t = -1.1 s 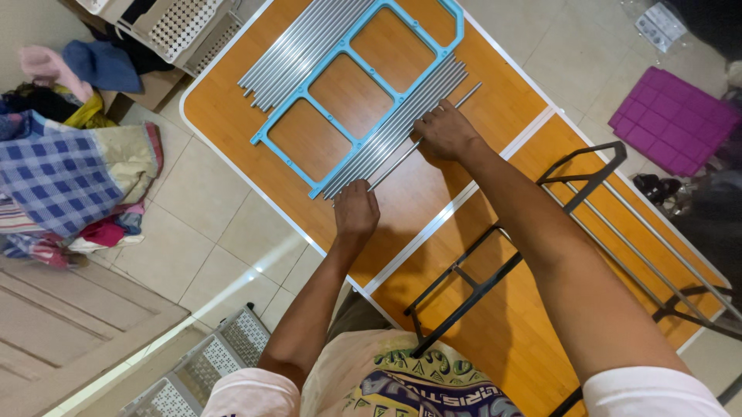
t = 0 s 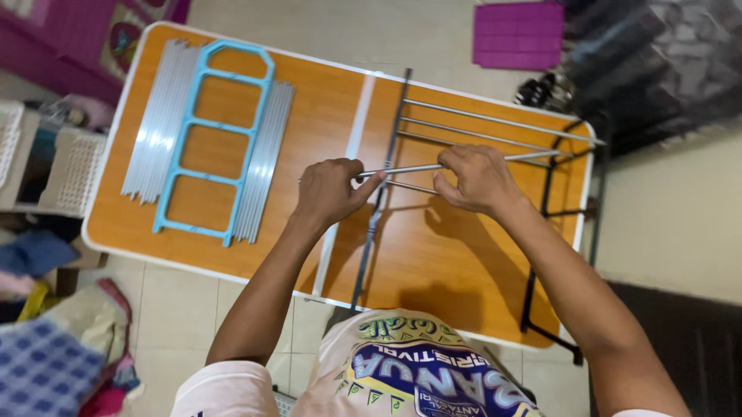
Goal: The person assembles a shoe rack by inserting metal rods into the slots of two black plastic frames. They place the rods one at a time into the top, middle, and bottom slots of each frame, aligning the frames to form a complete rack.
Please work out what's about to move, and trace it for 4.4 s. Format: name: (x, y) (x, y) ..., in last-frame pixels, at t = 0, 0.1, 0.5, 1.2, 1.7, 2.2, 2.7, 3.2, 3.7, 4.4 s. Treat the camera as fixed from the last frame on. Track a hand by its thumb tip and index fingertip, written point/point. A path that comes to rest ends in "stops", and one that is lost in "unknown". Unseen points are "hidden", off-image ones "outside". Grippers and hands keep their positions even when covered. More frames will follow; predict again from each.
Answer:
silver metal rod: (459, 163) (482, 180) (538, 229) (515, 220) (506, 215) (490, 211) (484, 207) stops
left hand: (384, 174)/(357, 187) (411, 182)/(380, 191) (471, 212)/(440, 210) (393, 157)/(370, 131) (380, 160)/(381, 168) (382, 161)/(381, 172) (382, 165)/(384, 173) (382, 165)/(383, 173) (381, 164)/(382, 171) (381, 162)/(374, 169)
right hand: (437, 176)/(447, 168) (448, 190)/(468, 184) (486, 219)/(492, 214) (486, 216)/(488, 211) (474, 206)/(480, 210) (453, 203)/(453, 199) (446, 202)/(446, 197) stops

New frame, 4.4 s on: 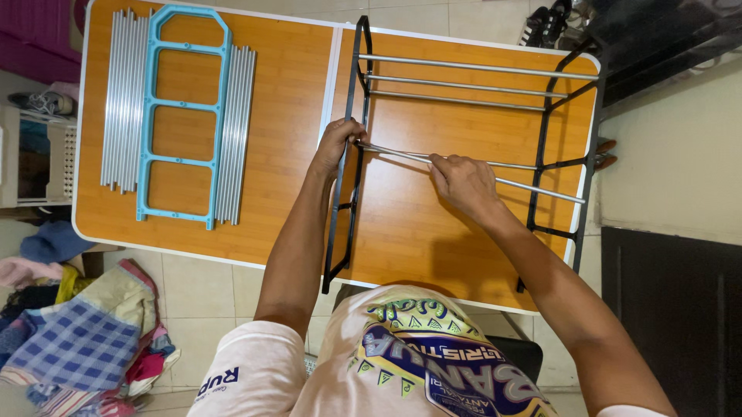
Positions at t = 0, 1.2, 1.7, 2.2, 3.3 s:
silver metal rod: (472, 173) (457, 150) (461, 149) (461, 146) (485, 145)
partly assembled black shoe rack with metal rods: (458, 161) (455, 154) (456, 154) (461, 150) (483, 155)
left hand: (360, 126)/(353, 135) (354, 127)/(352, 137) (353, 130)/(345, 145) (359, 132)/(352, 147) (465, 133)/(457, 116)
right hand: (432, 166)/(431, 160) (421, 150)/(425, 152) (419, 152)/(426, 150) (420, 153)/(429, 147) (597, 131)/(631, 113)

